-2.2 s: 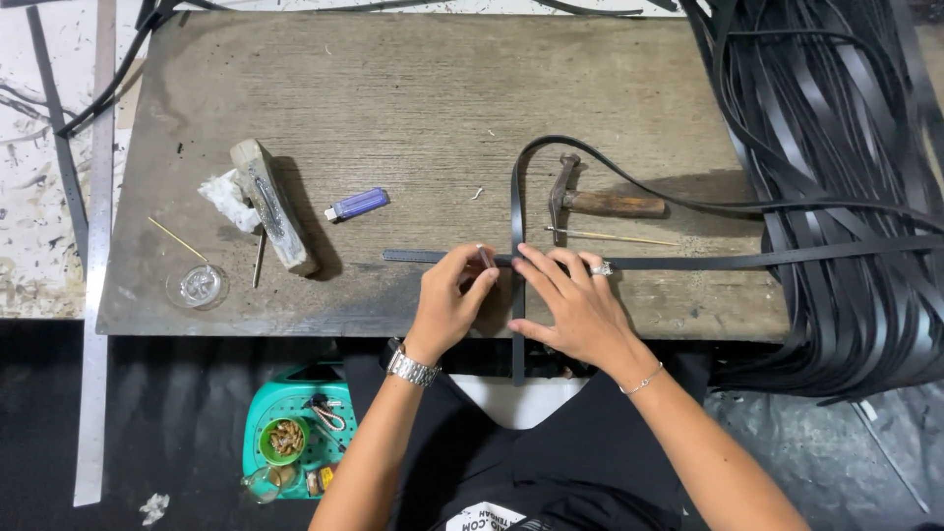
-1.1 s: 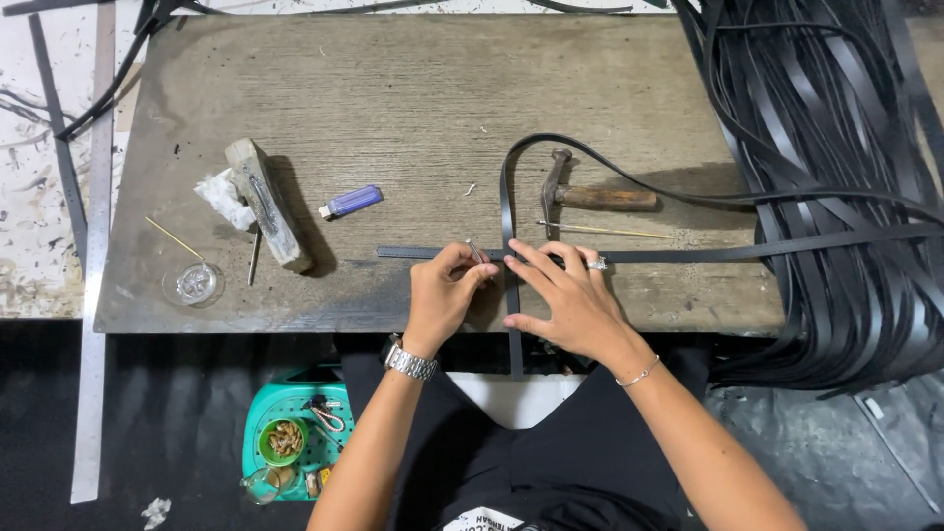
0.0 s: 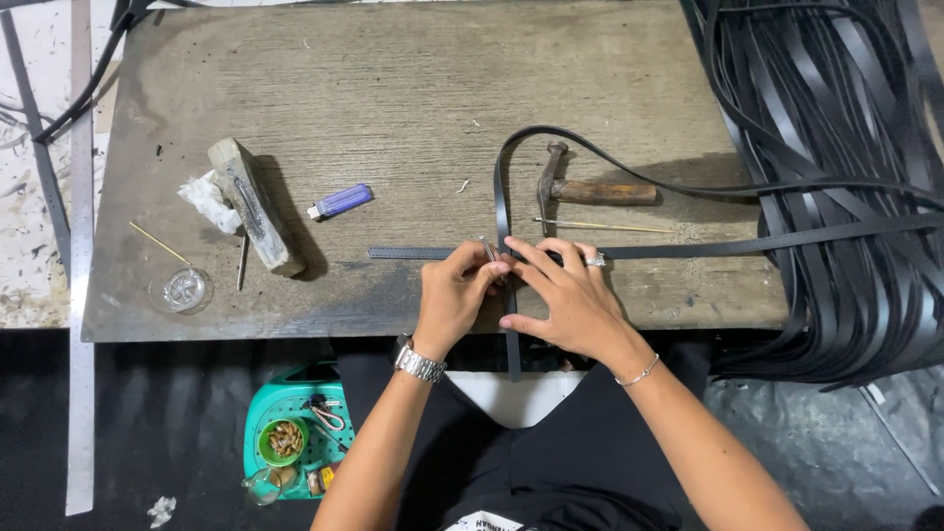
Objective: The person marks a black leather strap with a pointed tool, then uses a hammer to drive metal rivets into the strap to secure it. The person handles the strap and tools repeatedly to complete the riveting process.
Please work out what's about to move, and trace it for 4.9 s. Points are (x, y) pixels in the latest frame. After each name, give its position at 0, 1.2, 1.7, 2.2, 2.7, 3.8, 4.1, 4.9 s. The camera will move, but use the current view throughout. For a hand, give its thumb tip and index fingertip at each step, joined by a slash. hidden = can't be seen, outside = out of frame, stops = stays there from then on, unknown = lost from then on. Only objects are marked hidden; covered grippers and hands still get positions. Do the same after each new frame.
hammer with wooden handle: (586, 190) (588, 191) (588, 179) (561, 276) (597, 240) (608, 193) stops
small pointed metal punch: (490, 251) (510, 269) (510, 273) (512, 273) (514, 274) (488, 254) stops
left hand: (505, 263)/(495, 264) (523, 286)/(506, 279) (520, 286)/(507, 282) (520, 287)/(509, 284) (520, 289)/(509, 285) (500, 263)/(504, 262) stops
right hand: (498, 324)/(506, 263) (594, 211)/(604, 180) (598, 214)/(609, 202) (580, 311)/(587, 286) (599, 280)/(611, 255) (507, 320)/(505, 267) stops

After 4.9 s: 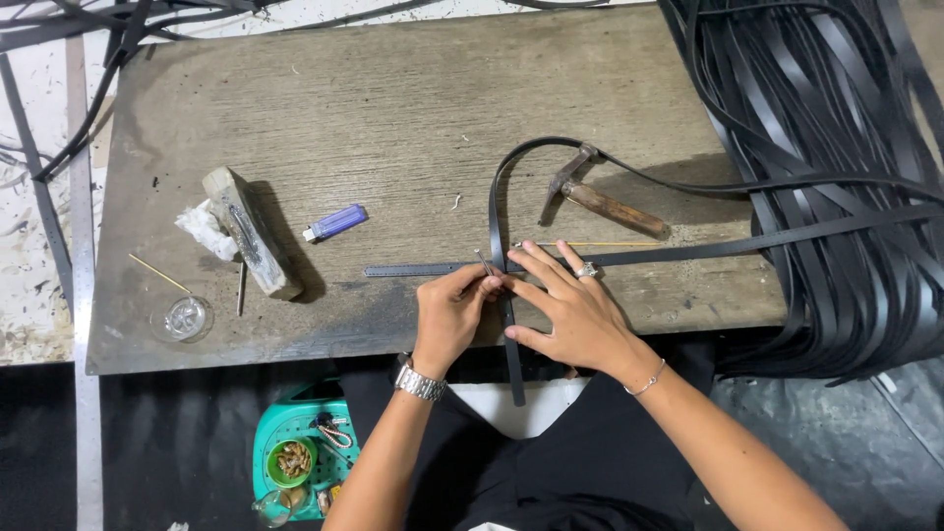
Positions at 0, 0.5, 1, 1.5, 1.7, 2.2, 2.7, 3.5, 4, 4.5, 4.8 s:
hammer with wooden handle: (599, 201) (595, 197) (551, 287) (584, 260) (596, 200) (605, 200) (605, 200) (605, 200) (600, 206) (586, 279) (575, 260)
small pointed metal punch: (487, 265) (502, 276) (505, 277) (509, 278) (507, 275) (490, 266) (485, 265) (495, 274) (504, 275) stops
right hand: (502, 332)/(499, 278) (603, 216)/(619, 198) (568, 315)/(576, 295) (596, 287)/(593, 285) (609, 227)/(621, 206) (500, 315)/(511, 282) (499, 337)/(504, 280) (534, 279)/(536, 245) (604, 234)/(616, 224) (595, 315)/(601, 294) (572, 292)/(582, 268)

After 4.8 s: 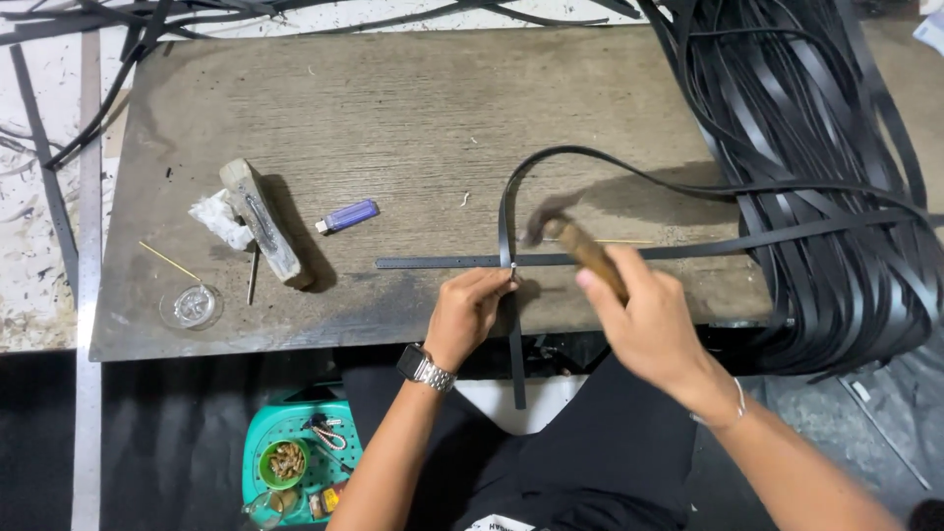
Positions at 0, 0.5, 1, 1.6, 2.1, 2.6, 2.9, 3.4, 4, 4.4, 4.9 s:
hammer with wooden handle: (583, 249) (607, 197) (607, 197) (607, 197) (609, 194) (565, 271) (569, 270) (600, 199) stops
small pointed metal punch: (513, 271) (512, 271) (490, 256) (496, 261) (510, 271) (513, 277) (512, 275) (511, 272) (492, 258) (497, 260) (506, 272)
right hand: (579, 281)/(587, 259) (514, 290)/(509, 237) (502, 332)/(499, 269) (502, 330)/(502, 272) (615, 211)/(631, 196) (593, 301)/(596, 305) (598, 299)/(599, 320) (594, 232)/(608, 193) (504, 327)/(505, 272) (504, 327)/(504, 273) (586, 232)/(598, 197)

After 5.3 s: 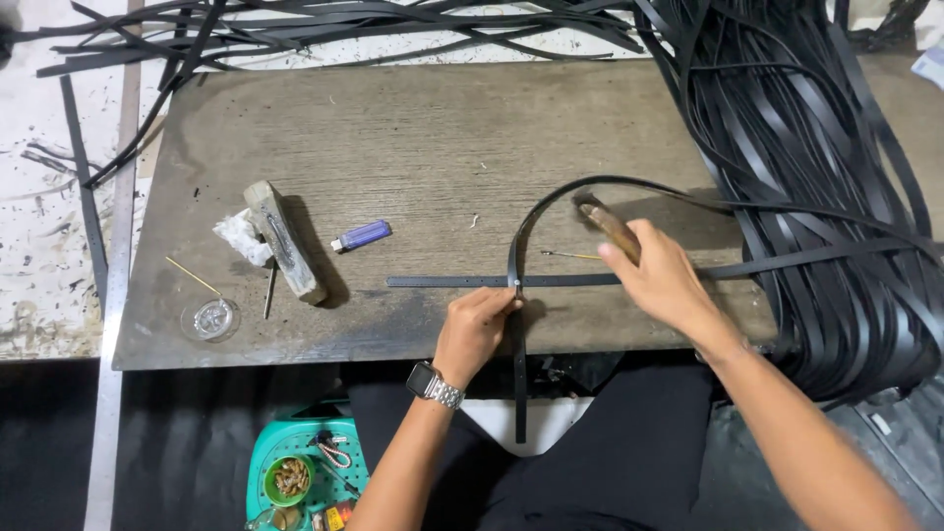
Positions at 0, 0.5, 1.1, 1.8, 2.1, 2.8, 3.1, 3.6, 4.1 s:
hammer with wooden handle: (614, 229) (608, 283) (611, 226) (614, 226) (614, 226) (614, 226) (614, 226) (607, 234) (612, 301)
right hand: (602, 252)/(620, 239) (613, 315)/(613, 298) (608, 256)/(614, 226) (513, 350)/(515, 295) (513, 351)/(515, 297) (511, 351)/(515, 297) (602, 255)/(613, 231) (610, 268)/(624, 266) (612, 335)/(622, 337)

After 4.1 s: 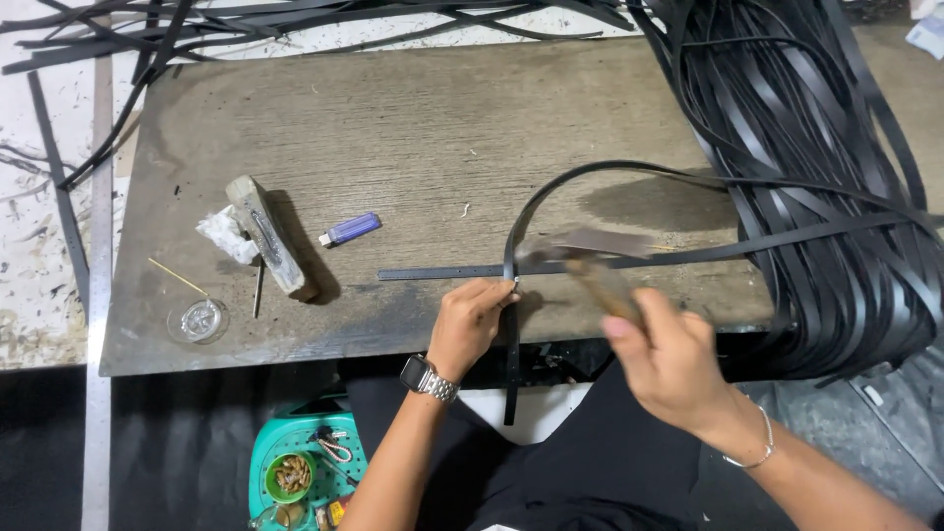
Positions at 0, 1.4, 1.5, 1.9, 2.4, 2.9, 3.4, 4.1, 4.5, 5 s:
hammer with wooden handle: (605, 288) (608, 216) (608, 216) (608, 216) (608, 216) (607, 208) (570, 279) (618, 206) (624, 212) (624, 212)
small pointed metal punch: (515, 283) (496, 272) (496, 272) (498, 274) (507, 284) (511, 284) (514, 288) (512, 284) (493, 270) (489, 268)
left hand: (506, 295)/(517, 289) (505, 286)/(508, 278) (506, 285)/(509, 278) (506, 285)/(511, 276) (507, 293)/(515, 283) (509, 297)/(514, 289) (503, 298)/(516, 293) (506, 297)/(514, 288) (502, 286)/(506, 278) (499, 281)/(504, 273)
right hand: (607, 322)/(617, 324) (507, 328)/(509, 277) (507, 329)/(510, 278) (508, 329)/(510, 279) (511, 324)/(512, 271) (604, 230)/(618, 222) (586, 315)/(589, 300) (628, 232)/(632, 202) (509, 317)/(508, 276) (508, 331)/(510, 294)

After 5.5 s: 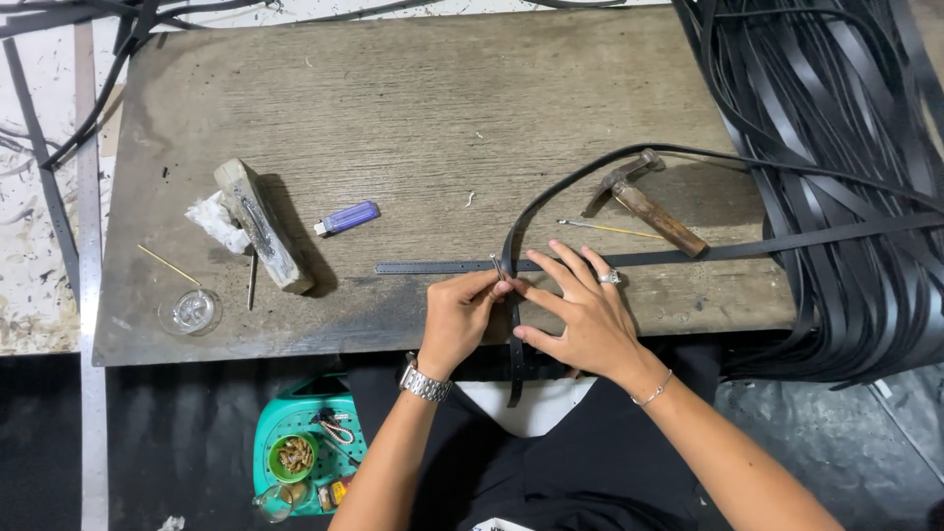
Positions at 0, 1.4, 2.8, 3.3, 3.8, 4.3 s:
hammer with wooden handle: (645, 207) (645, 207) (571, 304) (596, 223) (604, 228) (604, 228)
small pointed metal punch: (499, 267) (506, 274) (512, 287) (512, 283) (482, 265) (493, 266)
left hand: (508, 282)/(511, 274) (512, 290)/(516, 284) (494, 296)/(519, 286) (509, 294)/(516, 285) (496, 277)/(501, 276) (502, 280)/(505, 273)
right hand: (512, 331)/(514, 288) (543, 297)/(541, 265) (591, 339)/(588, 332) (603, 252)/(613, 221) (508, 333)/(510, 288) (506, 336)/(514, 291)

